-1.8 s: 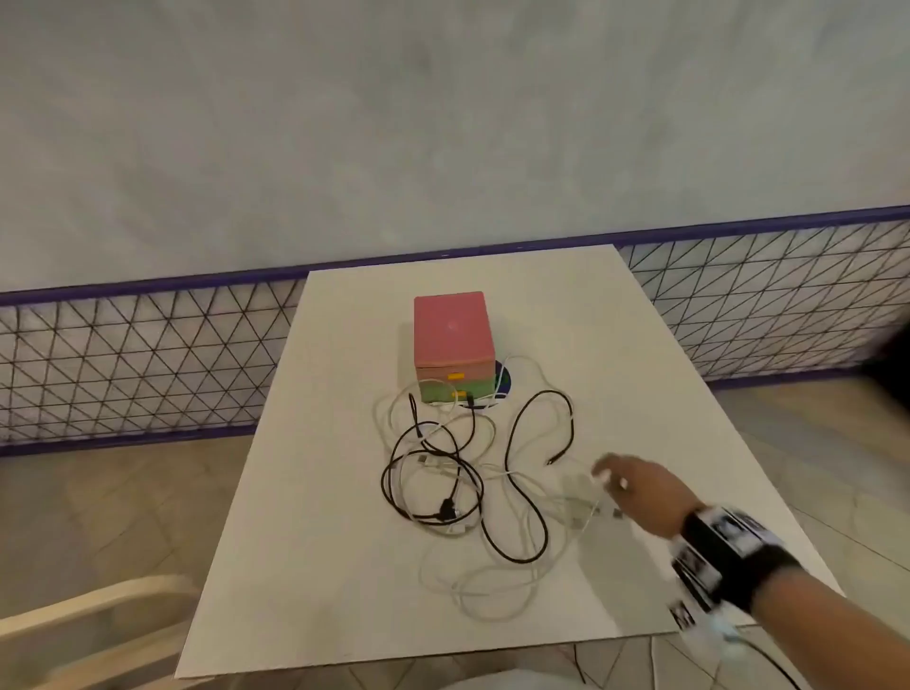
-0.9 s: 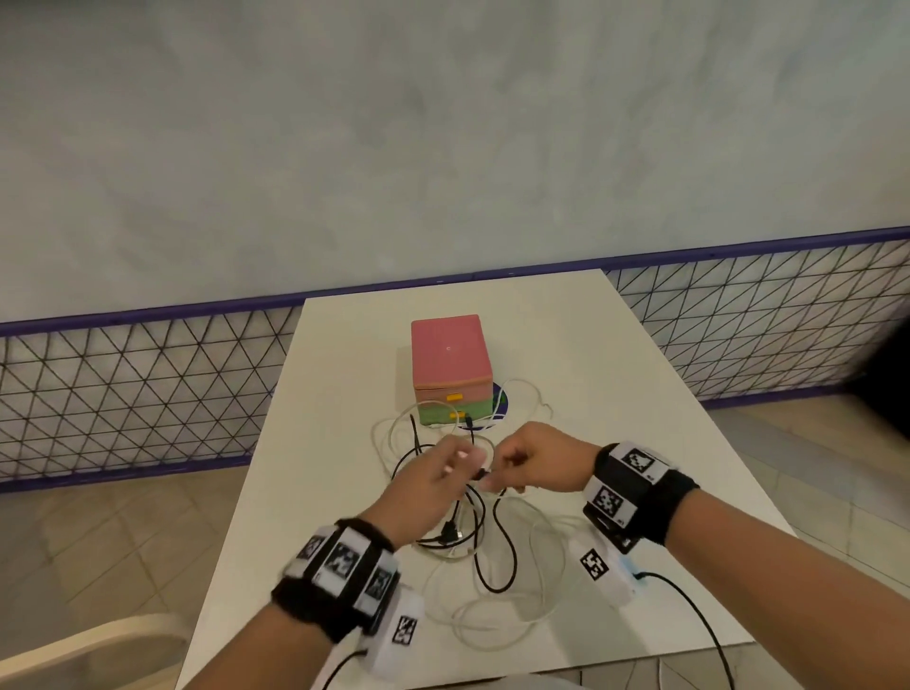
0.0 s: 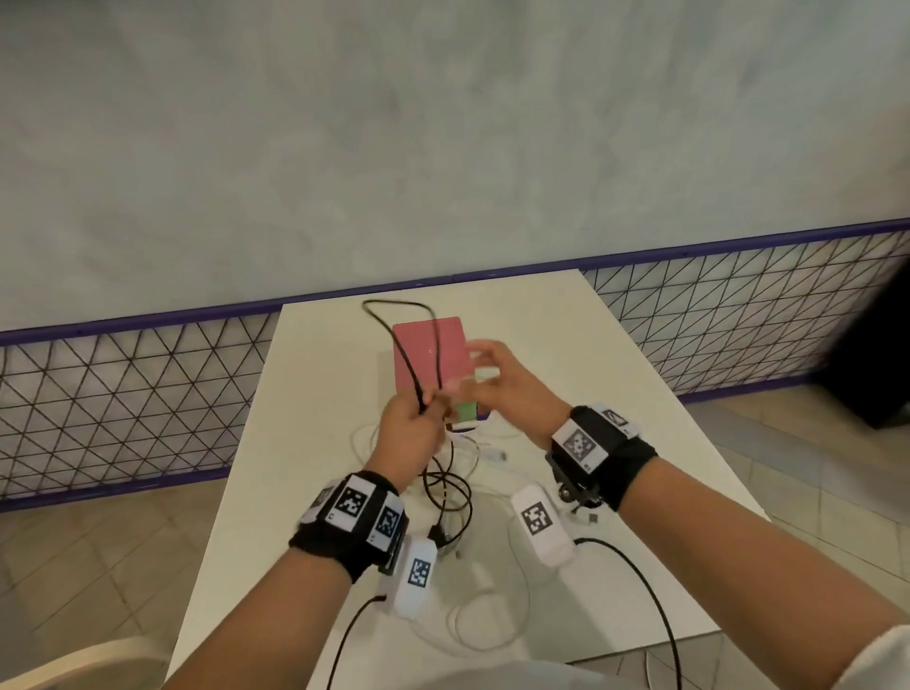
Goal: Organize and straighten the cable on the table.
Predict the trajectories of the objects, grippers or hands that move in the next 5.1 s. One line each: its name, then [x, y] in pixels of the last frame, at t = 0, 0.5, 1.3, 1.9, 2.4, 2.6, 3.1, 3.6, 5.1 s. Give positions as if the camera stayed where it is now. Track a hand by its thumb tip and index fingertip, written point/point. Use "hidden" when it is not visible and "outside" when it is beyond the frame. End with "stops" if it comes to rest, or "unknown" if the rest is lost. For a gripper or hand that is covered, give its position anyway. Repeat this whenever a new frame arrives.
bunch of black and white cables: [444, 455] [436, 461] [447, 486] [435, 498] [440, 481] [439, 479] [441, 489] [442, 467] [445, 489]
left hand: [442, 393]/[433, 406] [393, 337]/[384, 338] [367, 347]/[388, 364] [383, 408]/[402, 408] [378, 415]/[393, 425] [422, 406]/[434, 432] [446, 440]/[455, 462] [498, 479]/[502, 493] [407, 268]/[405, 279]
right hand: [447, 383]/[451, 357] [496, 482]/[491, 479] [565, 405]/[584, 395] [454, 572]/[454, 538] [510, 426]/[511, 425] [470, 420]/[481, 416] [447, 415]/[453, 436] [456, 414]/[440, 424] [475, 406]/[469, 413]

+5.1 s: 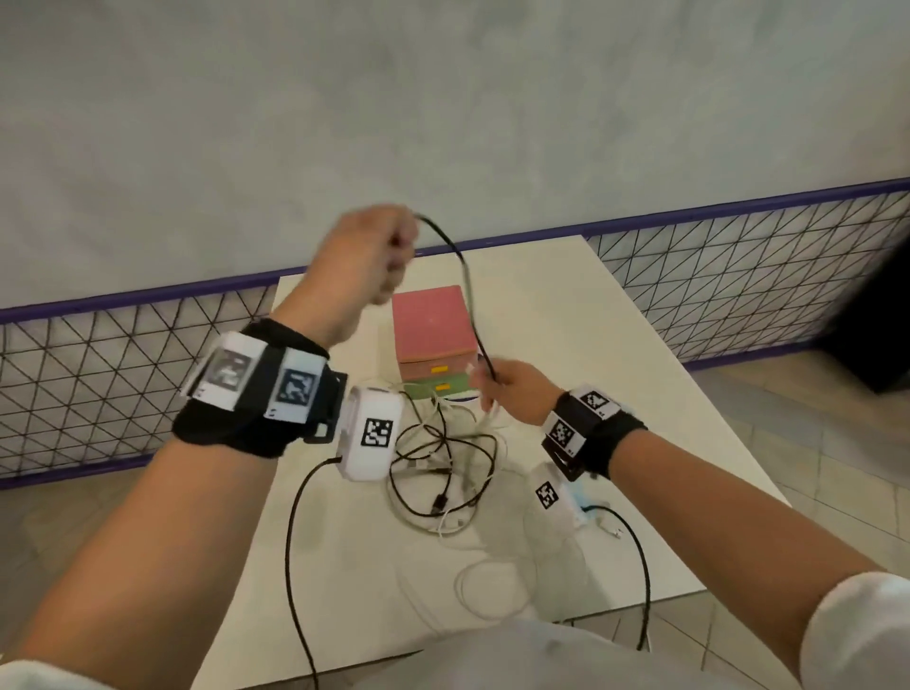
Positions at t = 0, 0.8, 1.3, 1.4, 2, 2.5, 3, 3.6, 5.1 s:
bunch of black and white cables: [448, 455] [465, 420] [477, 436] [477, 437] [478, 439] [472, 426] [465, 437] [458, 404] [469, 434]
left hand: [404, 227]/[401, 238] [349, 294]/[362, 312] [380, 355]/[399, 361] [392, 362]/[409, 374] [381, 399]/[399, 411] [425, 405]/[435, 431] [432, 355]/[428, 379] [352, 296]/[344, 323] [289, 278]/[299, 291]
right hand: [478, 373]/[471, 380] [507, 326]/[524, 291] [445, 552]/[486, 532] [435, 593]/[458, 553] [431, 533]/[449, 526] [433, 442]/[429, 451] [428, 369]/[427, 317] [481, 241]/[481, 296] [550, 387]/[558, 380]

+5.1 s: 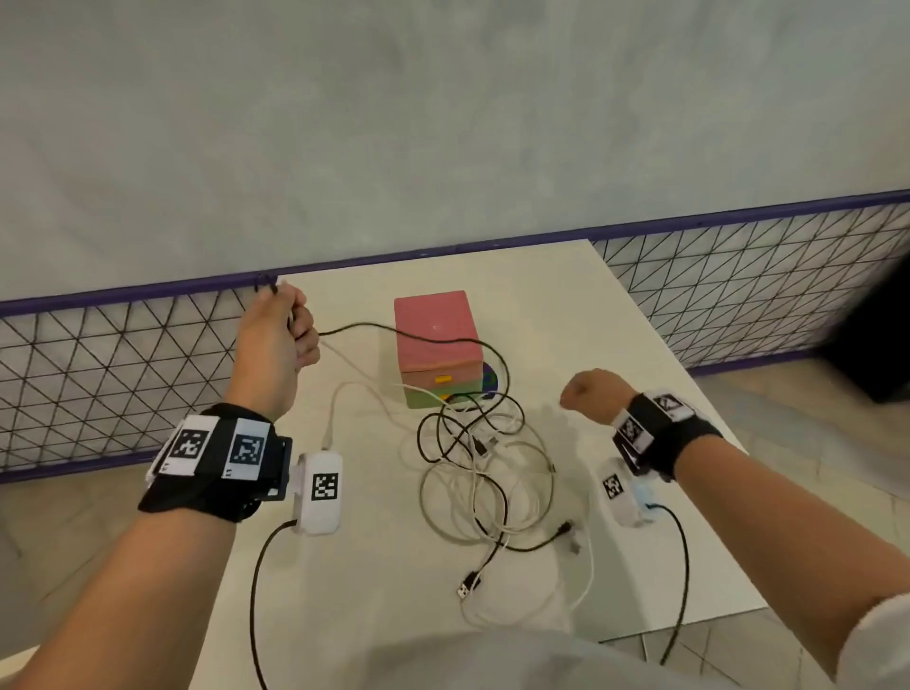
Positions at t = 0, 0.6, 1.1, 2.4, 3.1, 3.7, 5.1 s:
bunch of black and white cables: [476, 455] [481, 465] [471, 471] [465, 461] [457, 449] [456, 459] [439, 426]
left hand: [288, 287]/[299, 302] [356, 342]/[372, 356] [271, 229]/[292, 241] [255, 246]/[282, 257] [372, 373]/[390, 386] [438, 420]/[457, 441] [251, 225]/[267, 254]
right hand: [558, 402]/[565, 394] [544, 519]/[528, 497] [539, 513]/[528, 496] [513, 351]/[510, 350] [516, 480]/[511, 488] [438, 400]/[449, 403] [477, 468]/[475, 455]

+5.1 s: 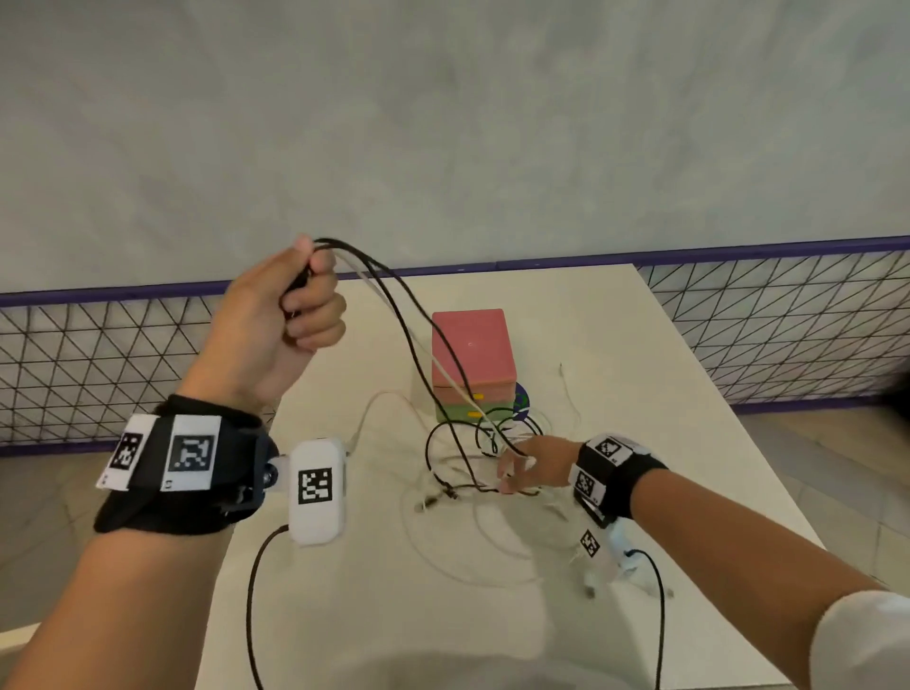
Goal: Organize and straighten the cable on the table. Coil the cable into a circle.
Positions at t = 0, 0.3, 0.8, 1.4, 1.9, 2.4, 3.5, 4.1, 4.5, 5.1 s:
bunch of black and white cables: [469, 448] [474, 447] [476, 462] [468, 491] [467, 498] [460, 504] [450, 507] [466, 495] [472, 504] [457, 522]
left hand: [309, 242]/[321, 271] [325, 266]/[337, 290] [330, 290]/[341, 308] [359, 326]/[373, 345] [379, 369]/[389, 386] [397, 395]/[404, 408] [419, 363]/[445, 379] [365, 432]/[340, 415] [349, 430]/[349, 427] [423, 386]/[439, 401]
right hand: [503, 492]/[502, 478] [516, 435]/[491, 411] [503, 539]/[501, 502] [565, 440]/[564, 432] [594, 372]/[584, 366] [439, 408]/[434, 413] [416, 441]/[423, 442] [460, 433]/[474, 446] [473, 433]/[488, 452] [428, 429]/[423, 391]

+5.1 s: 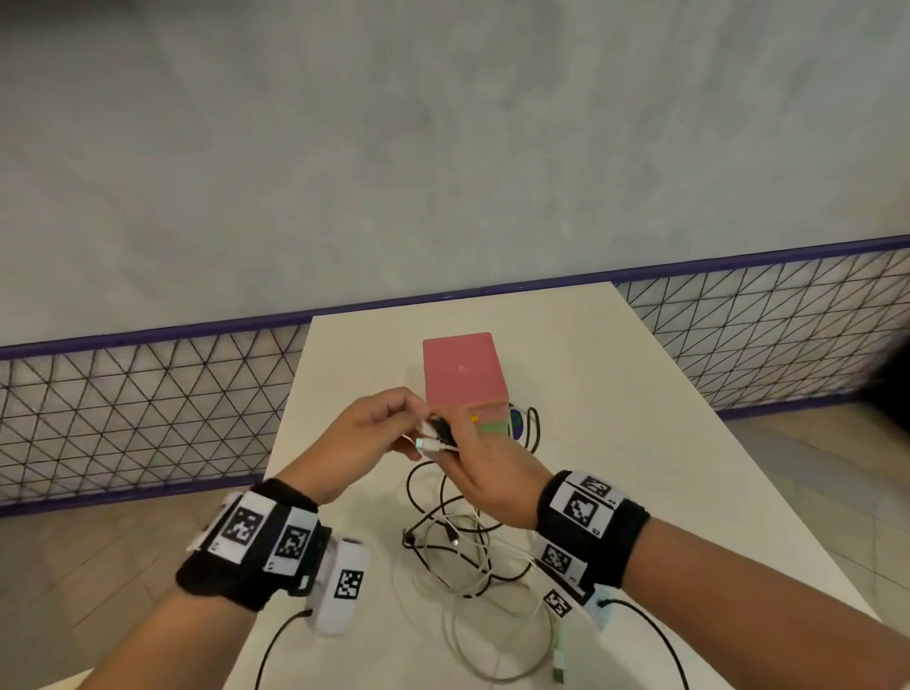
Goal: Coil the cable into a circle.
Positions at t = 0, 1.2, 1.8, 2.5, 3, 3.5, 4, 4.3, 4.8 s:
bunch of black and white cables: [462, 541] [487, 549] [528, 467] [519, 406] [538, 440] [524, 436] [528, 441] [517, 437] [495, 451]
left hand: [420, 410]/[437, 423] [497, 391]/[484, 329] [418, 350]/[392, 399] [333, 296]/[345, 332] [484, 352]/[467, 392] [393, 361]/[399, 393] [368, 380]/[375, 391] [349, 378]/[354, 387] [435, 385]/[444, 405]
right hand: [429, 451]/[421, 415] [452, 445]/[456, 451] [518, 410]/[531, 422] [603, 398]/[596, 400] [473, 344]/[471, 398] [512, 339]/[521, 365] [584, 521]/[606, 537] [578, 412]/[578, 430] [453, 401]/[467, 430]

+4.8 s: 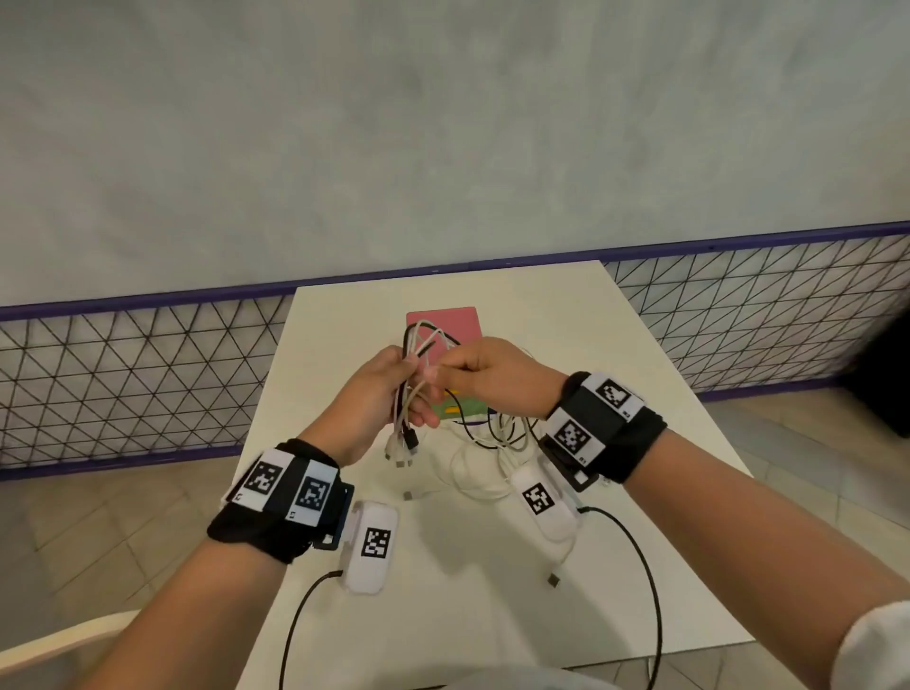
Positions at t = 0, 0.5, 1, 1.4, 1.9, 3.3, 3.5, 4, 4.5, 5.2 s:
bunch of black and white cables: [469, 420] [476, 422] [481, 415] [463, 466] [464, 421] [460, 405] [472, 401] [480, 397] [466, 410] [475, 382]
left hand: [412, 354]/[420, 373] [432, 360]/[405, 397] [395, 352]/[370, 393] [417, 390]/[442, 437] [415, 289]/[366, 349] [386, 271]/[339, 323] [376, 285]/[345, 332] [360, 341]/[327, 389] [327, 305]/[314, 355] [401, 276]/[371, 340]
right hand: [428, 369]/[442, 399] [419, 389]/[419, 340] [452, 335]/[490, 369] [451, 367]/[478, 387] [461, 353]/[495, 409] [515, 446]/[514, 433] [547, 425]/[548, 418] [585, 378]/[572, 383] [648, 479]/[643, 473] [469, 325]/[467, 415]

